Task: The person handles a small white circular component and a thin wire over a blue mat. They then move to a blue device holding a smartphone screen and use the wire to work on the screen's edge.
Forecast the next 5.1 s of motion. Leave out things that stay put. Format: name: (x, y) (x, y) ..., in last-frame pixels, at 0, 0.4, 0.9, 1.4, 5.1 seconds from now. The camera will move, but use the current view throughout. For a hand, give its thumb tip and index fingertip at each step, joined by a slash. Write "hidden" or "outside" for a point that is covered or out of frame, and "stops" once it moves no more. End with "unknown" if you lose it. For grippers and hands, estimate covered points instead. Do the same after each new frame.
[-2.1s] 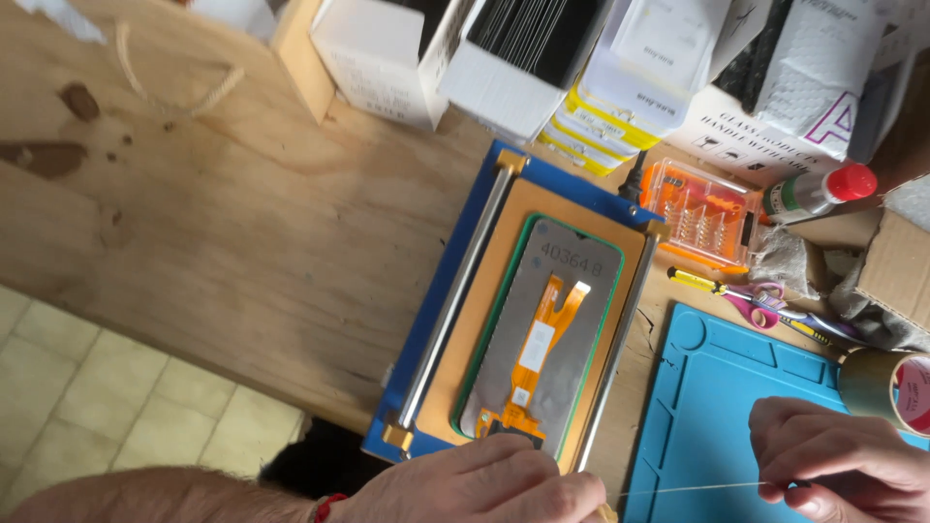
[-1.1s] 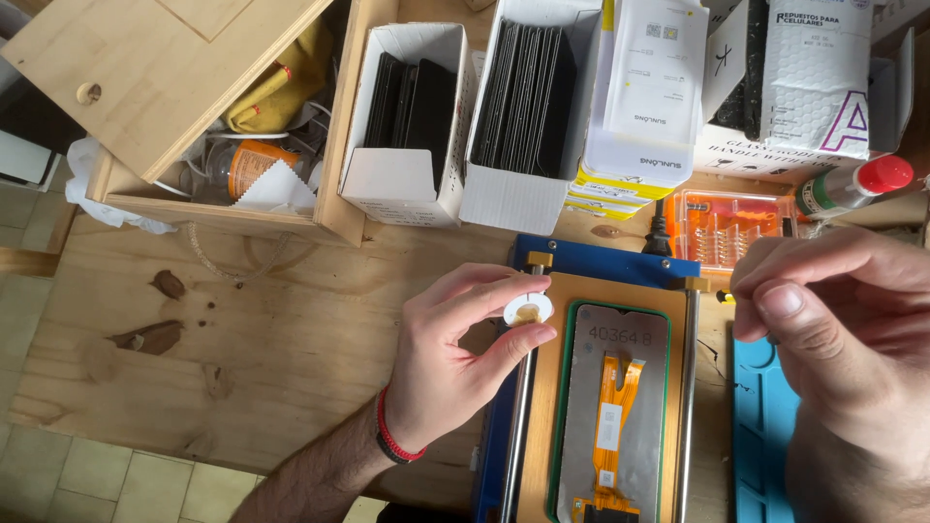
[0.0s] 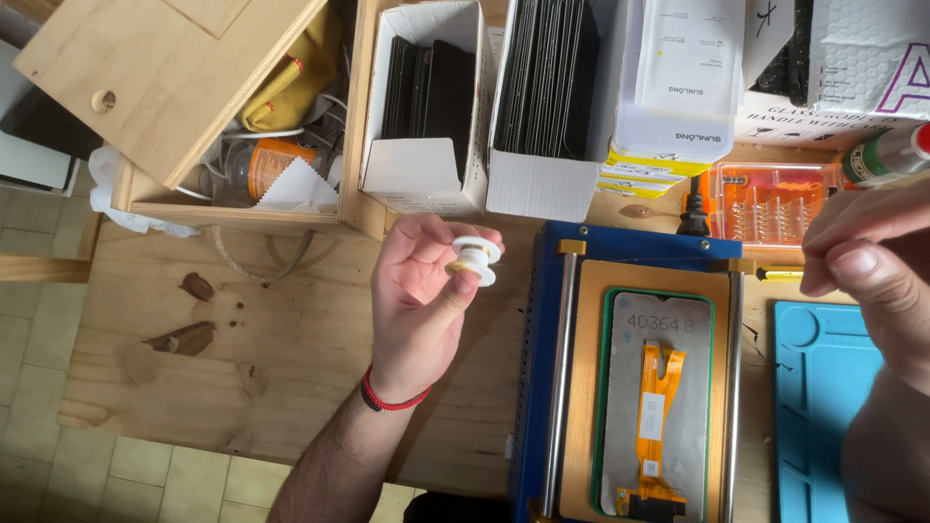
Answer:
small white wire spool: (474, 260) (494, 269) (524, 304) (494, 316) (390, 379)
left hand: (473, 273)/(447, 247) (502, 280)/(499, 229) (515, 305)/(535, 282) (486, 323)/(510, 299) (412, 367)/(439, 365)
right hand: (843, 250)/(821, 239) (891, 268)/(852, 262) (928, 323)/(902, 306) outside (905, 384)/(908, 412)

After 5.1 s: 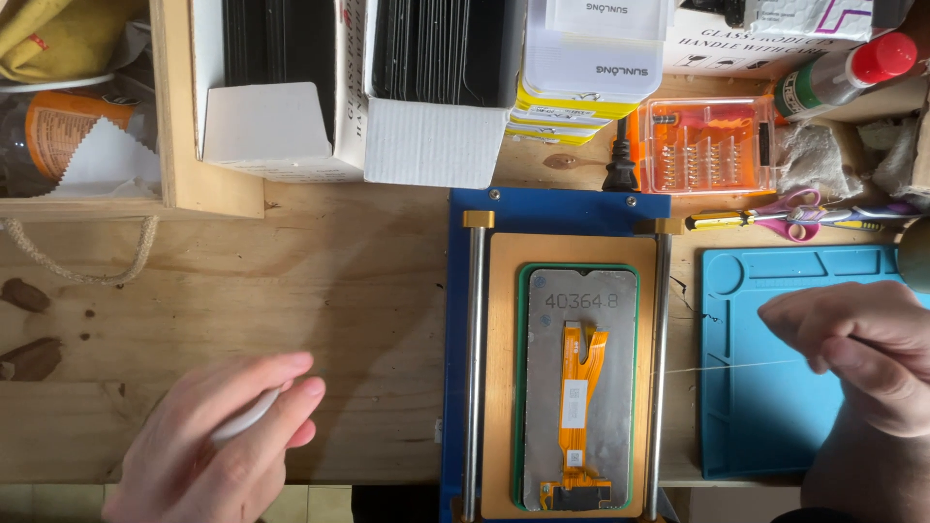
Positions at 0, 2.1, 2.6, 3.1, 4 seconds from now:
small white wire spool: (247, 417) (344, 239) (339, 229) (320, 277) (300, 262)
thin cutting wire: (683, 370) (822, 283) (738, 276) (649, 269) (593, 274)
left hand: (283, 391)/(315, 388) (349, 238)/(346, 213) (359, 232)/(368, 231) (355, 274)/(345, 281) (343, 250)/(333, 256)
right hand: (829, 347)/(829, 371) (871, 307)/(855, 310) (891, 290)/(872, 319) (829, 248)/(822, 285) (804, 259)/(798, 295)

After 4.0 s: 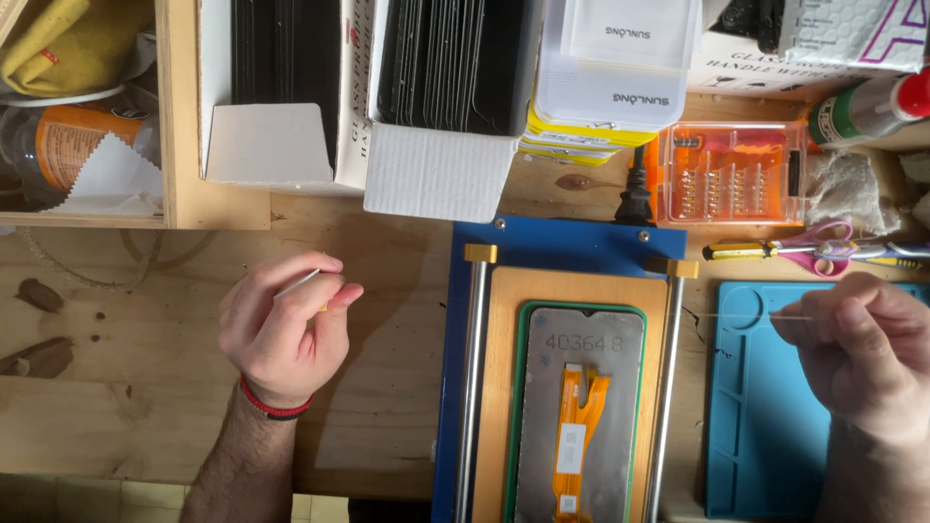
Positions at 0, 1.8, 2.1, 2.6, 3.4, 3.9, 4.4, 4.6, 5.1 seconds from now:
small white wire spool: (302, 288) (313, 307) (307, 315) (352, 298) (348, 309) (344, 342) (336, 364) (330, 362) (315, 363)
thin cutting wire: (610, 312) (585, 366) (575, 348) (548, 334) (538, 343) (533, 349) (515, 355) (519, 351) (532, 342)
left hand: (347, 276)/(337, 281) (359, 289)/(346, 295) (354, 299)/(340, 303) (374, 296)/(366, 313) (380, 301)/(365, 320) (369, 329)/(353, 358) (353, 350)/(340, 372) (351, 346)/(342, 369) (333, 364)/(337, 365)
right hand: (848, 306)/(837, 343) (899, 396)/(875, 386) (853, 358)/(834, 359) (748, 336)/(751, 347) (738, 332)/(749, 340) (728, 337)/(712, 308) (726, 327)/(711, 314) (720, 322)/(707, 313) (717, 330)/(702, 360)

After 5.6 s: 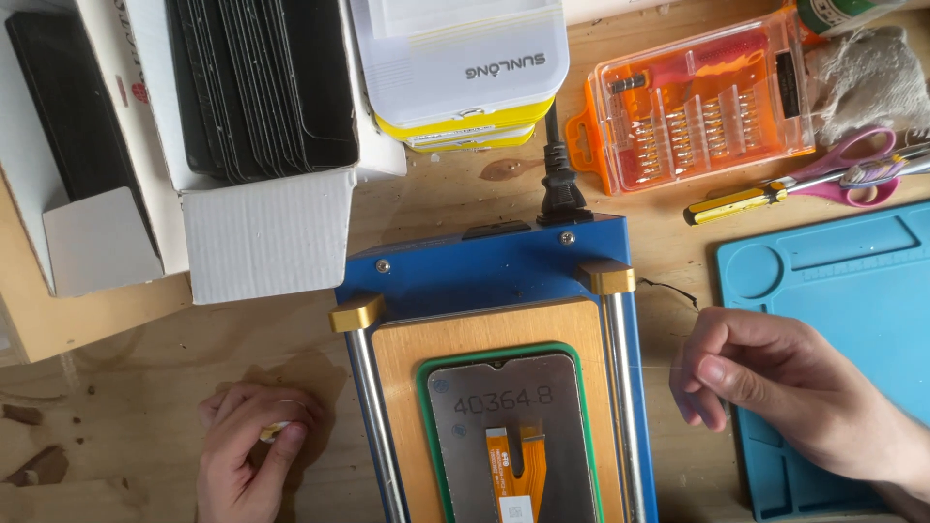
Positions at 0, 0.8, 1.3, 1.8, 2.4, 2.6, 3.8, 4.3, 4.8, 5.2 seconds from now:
small white wire spool: (275, 431) (304, 429) (310, 423) (297, 466) (285, 511) (280, 515) (290, 476) (314, 453) (331, 463) (331, 467)
thin cutting wire: (501, 363) (541, 369) (541, 369) (563, 349) (496, 374) (495, 370) (540, 360) (536, 358) (548, 349) (566, 341)
left hand: (302, 419)/(312, 432) (329, 421)/(343, 432) (340, 418)/(350, 424) (320, 465)/(331, 471) (310, 498)/(315, 499) (305, 503)/(311, 503) (313, 469)/(328, 473) (335, 445)/(351, 453) (360, 469)/(365, 461) (355, 470)/(369, 472)
right hand: (704, 362)/(704, 402) (721, 427)/(729, 465) (738, 424)/(737, 459) (741, 384)/(737, 420) (689, 351)/(692, 385) (679, 355)/(673, 385) (711, 420)/(707, 454) (731, 446)/(734, 479) (770, 445)/(772, 484) (792, 411)/(780, 444)

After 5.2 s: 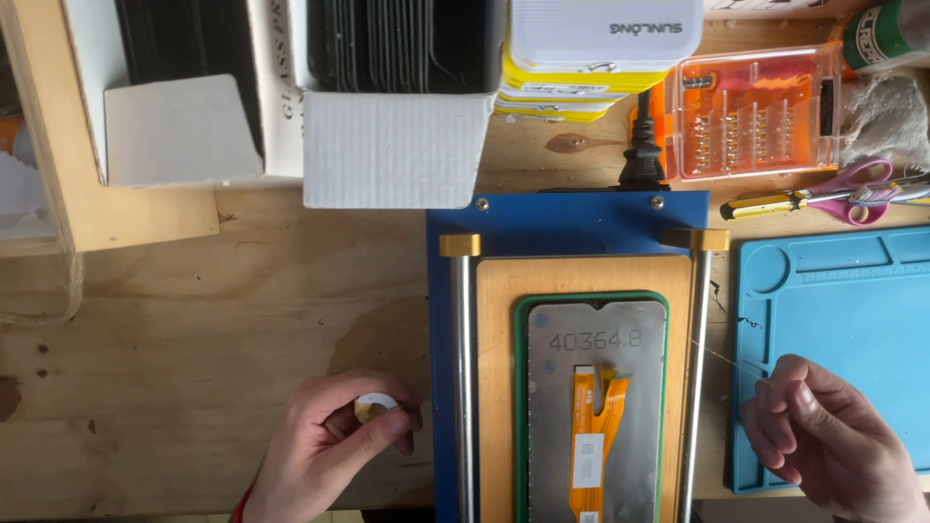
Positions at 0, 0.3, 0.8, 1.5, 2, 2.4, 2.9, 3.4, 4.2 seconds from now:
small white wire spool: (375, 408) (360, 433) (325, 475) (279, 500) (308, 481) (342, 450) (369, 423) (372, 419) (386, 454)
thin cutting wire: (610, 308) (568, 312) (553, 322) (531, 331) (533, 308) (554, 302) (572, 306) (566, 314) (578, 312)
left hand: (404, 411)/(410, 418) (392, 438)/(392, 449) (356, 476)/(360, 486) (306, 493)/(316, 502) (331, 470)/(346, 486) (366, 451)/(376, 454) (392, 427)/(404, 426) (400, 431)/(371, 432) (421, 444)/(437, 448)
right hand: (793, 388)/(779, 416) (807, 349)/(790, 377) (755, 325)/(739, 336) (736, 338)/(733, 355) (737, 358)/(729, 382) (753, 396)/(740, 418) (749, 427)/(740, 448) (754, 440)/(748, 470) (765, 435)/(758, 465)

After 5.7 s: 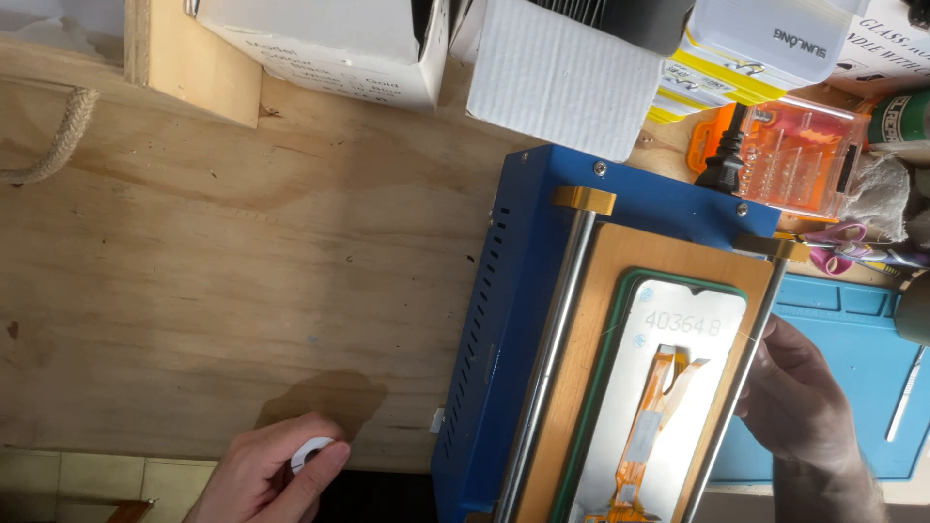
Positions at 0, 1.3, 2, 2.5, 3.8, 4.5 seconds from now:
small white wire spool: (311, 453) (258, 445) (314, 402) (392, 374) (375, 410) (303, 471)
thin cutting wire: (589, 317) (559, 285) (578, 292) (582, 297) (603, 303) (595, 304)
left hand: (344, 447)/(328, 472) (292, 432)/(290, 461) (337, 397)/(343, 418) (415, 370)/(412, 407) (408, 408)/(384, 451) (334, 468)/(325, 501)
right hand: (752, 349)/(724, 329) (748, 381)/(731, 400) (729, 425)/(719, 445) (700, 456)/(692, 477) (747, 427)/(740, 437) (754, 370)/(758, 394)

